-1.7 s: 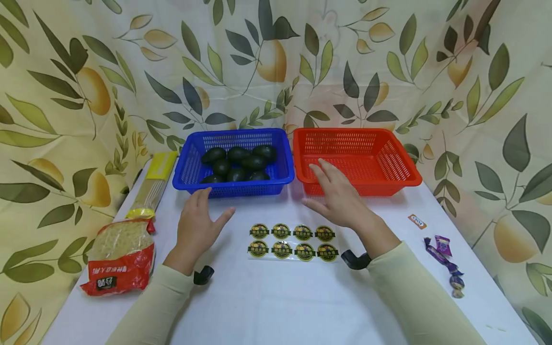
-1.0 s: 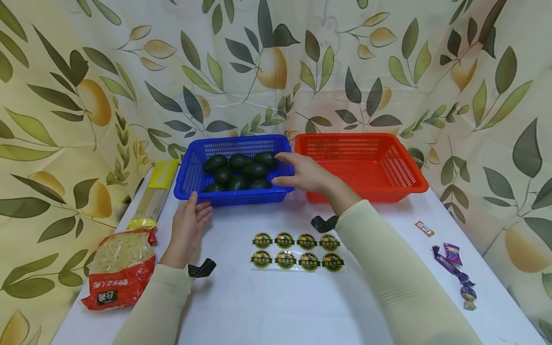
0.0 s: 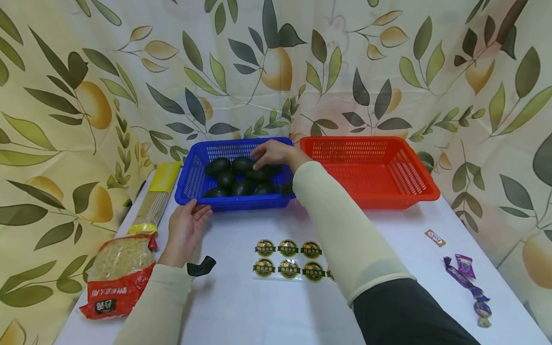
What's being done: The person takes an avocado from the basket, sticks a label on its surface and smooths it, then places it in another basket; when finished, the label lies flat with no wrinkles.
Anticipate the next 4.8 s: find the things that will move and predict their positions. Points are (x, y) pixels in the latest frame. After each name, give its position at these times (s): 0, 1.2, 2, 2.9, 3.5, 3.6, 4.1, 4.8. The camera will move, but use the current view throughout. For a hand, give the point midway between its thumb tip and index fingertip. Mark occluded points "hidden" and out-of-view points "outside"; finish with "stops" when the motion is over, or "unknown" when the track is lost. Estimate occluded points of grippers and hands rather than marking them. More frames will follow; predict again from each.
dark green avocado: (258, 173) (259, 172) (271, 171) (288, 220) (286, 217) stops
left hand: (203, 200) (202, 199) (203, 200) (203, 201) (203, 201) (203, 201) (226, 212) (270, 249)
right hand: (262, 162) (265, 172) (280, 171) (298, 222) (298, 217) (298, 216) (303, 214) (276, 247)

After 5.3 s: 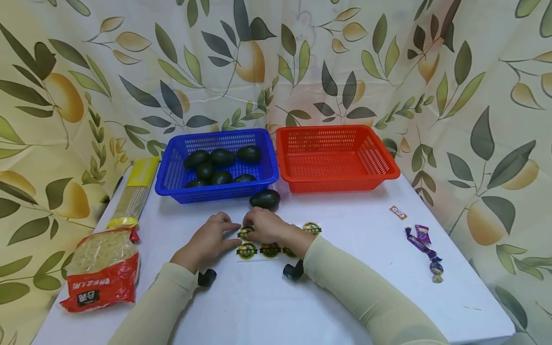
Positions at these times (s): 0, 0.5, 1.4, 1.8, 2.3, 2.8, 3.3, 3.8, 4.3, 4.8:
round gold and black sticker: (246, 233) (248, 232) (262, 208) (271, 197) (270, 197) (269, 201) (268, 203) (267, 203) (267, 204) (271, 202)
left hand: (251, 234) (251, 234) (268, 212) (274, 199) stops
right hand: (254, 231) (259, 226) (279, 206) (288, 197) (286, 198) (286, 200) (279, 202) (277, 202) (273, 208) (274, 206)

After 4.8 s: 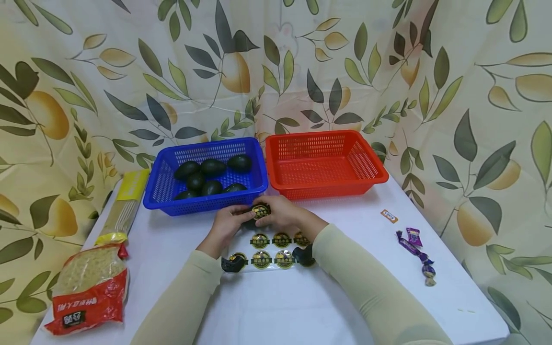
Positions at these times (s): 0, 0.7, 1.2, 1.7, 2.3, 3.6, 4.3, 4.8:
dark green avocado: (257, 215) (295, 216) (305, 174) (293, 154) (285, 160) stops
round gold and black sticker: (260, 210) (300, 212) (311, 170) (295, 150) (285, 157) (291, 156) stops
left hand: (263, 210) (282, 203) (296, 190) (298, 188) (297, 189) (219, 199) (167, 204) (168, 203)
right hand: (264, 214) (304, 214) (315, 173) (302, 153) (294, 161) (271, 139) (235, 152) (241, 163)

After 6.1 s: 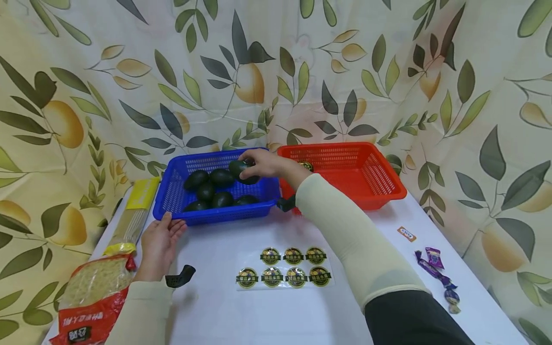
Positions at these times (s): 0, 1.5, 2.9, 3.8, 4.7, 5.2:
dark green avocado: (244, 172) (268, 225) stops
round gold and black sticker: (270, 256) (270, 256) (270, 256) (271, 252) (273, 224) (270, 219)
left hand: (178, 214) (179, 213) (269, 258) (271, 257) (276, 227) (273, 221)
right hand: (250, 169) (278, 223) (283, 249) (284, 247) (289, 223) (287, 219)

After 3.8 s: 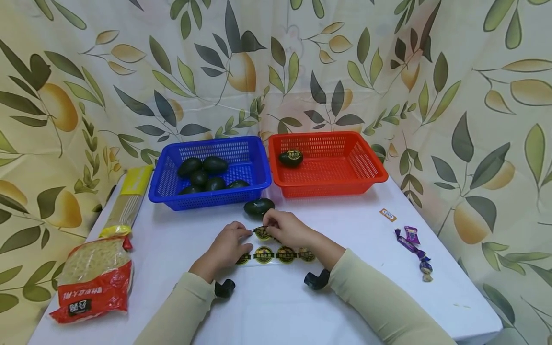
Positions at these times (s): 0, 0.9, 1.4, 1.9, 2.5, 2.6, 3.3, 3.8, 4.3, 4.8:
dark green avocado: (259, 208) (259, 208) (262, 209) (261, 213) (262, 214) (262, 215) (262, 214) (285, 217) (313, 168) (318, 154)
round gold and black sticker: (263, 233) (264, 207) (262, 203) (261, 209) (262, 210) (262, 210) (263, 211) (288, 216) (319, 164) (321, 151)
left hand: (263, 238) (268, 209) (265, 205) (263, 211) (269, 206) (269, 207) (264, 208) (277, 205) (299, 189) (300, 186)
right hand: (275, 228) (280, 206) (278, 203) (276, 204) (272, 206) (272, 207) (267, 213) (293, 217) (324, 168) (327, 153)

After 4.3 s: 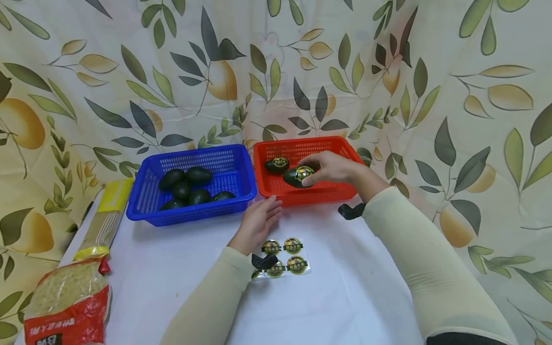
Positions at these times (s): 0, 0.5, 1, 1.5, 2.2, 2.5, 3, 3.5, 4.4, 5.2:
dark green avocado: (298, 176) (304, 160) (302, 163) stops
dark green avocado: (223, 196) (223, 196) (223, 196) (223, 196) (223, 196) (223, 196) (223, 196) (221, 194) (240, 205) (246, 216)
round gold and black sticker: (304, 172) (307, 157) (303, 161) (306, 165) (301, 163) stops
left hand: (285, 198) (286, 194) (286, 194) (282, 198) (183, 206) (158, 209) stops
right hand: (309, 176) (313, 159) (310, 162) (307, 156) (245, 159) (223, 180) (224, 194) (224, 195) (247, 205) (257, 214)

